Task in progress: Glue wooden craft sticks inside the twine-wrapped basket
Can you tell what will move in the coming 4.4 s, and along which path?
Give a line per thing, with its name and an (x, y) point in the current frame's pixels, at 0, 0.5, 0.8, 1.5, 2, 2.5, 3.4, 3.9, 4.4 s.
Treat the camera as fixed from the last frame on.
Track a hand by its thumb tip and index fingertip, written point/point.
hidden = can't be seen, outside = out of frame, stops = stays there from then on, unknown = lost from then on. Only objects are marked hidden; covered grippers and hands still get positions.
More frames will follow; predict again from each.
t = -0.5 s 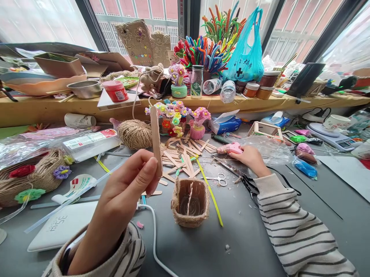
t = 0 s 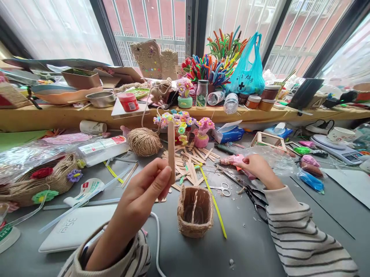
wooden craft stick: (171, 152) (195, 164) (196, 165) (185, 150) (131, 137) (102, 150) (209, 149) (209, 195) (201, 207)
left hand: (171, 167)/(168, 190) (183, 185)/(180, 193) (184, 183)/(182, 194) (157, 162)/(164, 168) (181, 165)/(174, 139) (170, 164)/(169, 141) (152, 165)/(150, 159) (156, 167)/(151, 165) (163, 168)/(158, 168)
right hand: (237, 159)/(240, 159) (217, 124)/(216, 125) (198, 145)/(198, 141) (195, 126)/(202, 128) (160, 120)/(165, 126) (140, 133)/(148, 140) (227, 134)/(228, 140) (224, 180)/(230, 186) (207, 192)/(212, 202)

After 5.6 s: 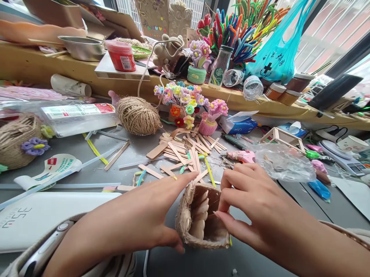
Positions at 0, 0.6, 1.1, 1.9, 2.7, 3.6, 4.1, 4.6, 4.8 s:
twine-wrapped basket: (202, 216) (205, 218) (206, 220) (207, 220) (208, 218) (217, 199) (226, 183) (225, 182) (214, 190)
left hand: (180, 249)/(216, 183) (190, 238)/(208, 204) (188, 231)/(201, 211) (185, 235)/(198, 215) (178, 229)/(197, 210) (200, 204)/(222, 176) (201, 193)/(235, 165) (200, 194)/(228, 163) (188, 200)/(215, 162)
right hand: (221, 206)/(224, 218) (219, 203)/(227, 217) (221, 205)/(227, 217) (221, 206)/(226, 219) (223, 206)/(231, 219) (239, 201)/(233, 204) (266, 199)/(266, 195) (256, 191)/(253, 188) (279, 191)/(275, 182)

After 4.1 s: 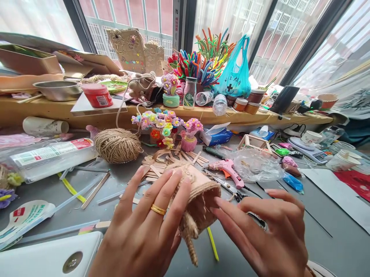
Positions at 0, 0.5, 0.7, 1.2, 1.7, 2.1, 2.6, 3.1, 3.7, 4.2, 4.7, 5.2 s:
twine-wrapped basket: (198, 199) (197, 199) (190, 209) (186, 235) (187, 212) (187, 212) (186, 211) (186, 212) (186, 212) (186, 214) (186, 231) (187, 231)
left hand: (172, 215)/(194, 184) (172, 216)/(189, 183) (164, 224)/(182, 183) (160, 262)/(188, 209) (173, 230)/(183, 199) (174, 228)/(184, 196) (172, 229)/(182, 197) (174, 227)/(184, 197) (174, 228)/(183, 197) (168, 232)/(184, 200) (168, 250)/(190, 204) (169, 252)/(191, 201)
right hand: (227, 208)/(222, 205) (218, 203)/(213, 200) (230, 200)/(222, 193) (212, 219)/(198, 224) (200, 204)/(205, 212) (201, 202)/(206, 210) (201, 202)/(203, 209) (200, 202)/(203, 210) (200, 201)/(204, 209) (200, 209)/(195, 209) (202, 239)/(195, 247) (204, 241)/(196, 243)

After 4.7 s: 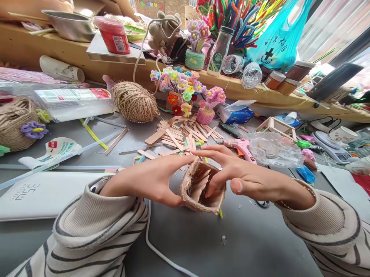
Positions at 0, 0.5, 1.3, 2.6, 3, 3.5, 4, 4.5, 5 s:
twine-wrapped basket: (202, 187) (202, 187) (202, 190) (201, 191) (200, 191) (200, 193) (200, 191) (201, 175) (203, 170)
left hand: (182, 198)/(205, 167) (183, 200)/(206, 165) (181, 200)/(203, 175) (184, 205)/(204, 181) (190, 222)/(208, 175) (195, 211)/(210, 172) (194, 211)/(211, 173) (201, 195)/(204, 159) (204, 186)/(206, 150)
right hand: (231, 193)/(208, 201) (230, 195)/(208, 199) (220, 205)/(211, 202) (216, 212)/(208, 203) (214, 205)/(209, 202) (212, 200)/(208, 201) (213, 200)/(210, 201) (222, 178)/(219, 176) (213, 163)/(218, 169)

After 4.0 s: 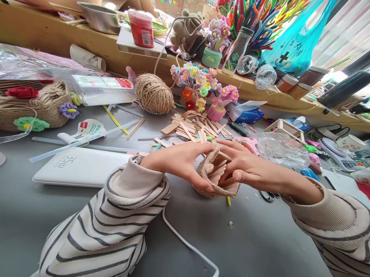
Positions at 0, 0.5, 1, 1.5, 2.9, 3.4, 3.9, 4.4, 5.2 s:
twine-wrapped basket: (217, 174) (218, 160) (219, 156) (211, 130) (202, 170) (202, 172) (213, 165) (208, 164) (212, 183)
wooden craft stick: hidden hidden hidden hidden hidden hidden hidden (233, 137) (229, 173)
left hand: (211, 190)/(226, 161) (216, 179)/(220, 148) (219, 171)/(222, 140) (205, 150)/(203, 111) (188, 181)/(206, 150) (186, 185)/(199, 132) (215, 183)/(215, 188) (209, 185)/(210, 196) (195, 185)/(200, 197)
right hand: (232, 179)/(221, 187) (239, 163)/(234, 163) (228, 152)/(231, 158) (259, 143)/(248, 141) (213, 140)/(214, 147) (228, 131)/(216, 142) (199, 155)/(200, 152) (232, 133)/(229, 122) (239, 170)/(239, 171)

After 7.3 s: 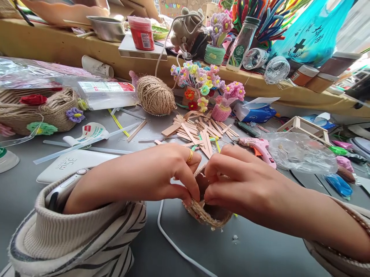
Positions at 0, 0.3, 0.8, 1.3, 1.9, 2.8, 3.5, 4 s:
twine-wrapped basket: (208, 202) (209, 204) (209, 204) (208, 200) (213, 201) (213, 197) (215, 193) (217, 192)
left hand: (190, 198)/(202, 209) (191, 200)/(203, 212) (188, 201)/(200, 211) (188, 201)/(202, 201) (200, 195)/(199, 212) (196, 200)/(196, 222) (199, 195)/(201, 215) (201, 195)/(199, 214)
right hand: (207, 191)/(205, 200) (204, 195)/(211, 202) (204, 196)/(207, 205) (204, 193)/(209, 201) (204, 188)/(216, 201) (206, 187)/(215, 199) (240, 177)/(235, 182) (240, 156)/(234, 158)

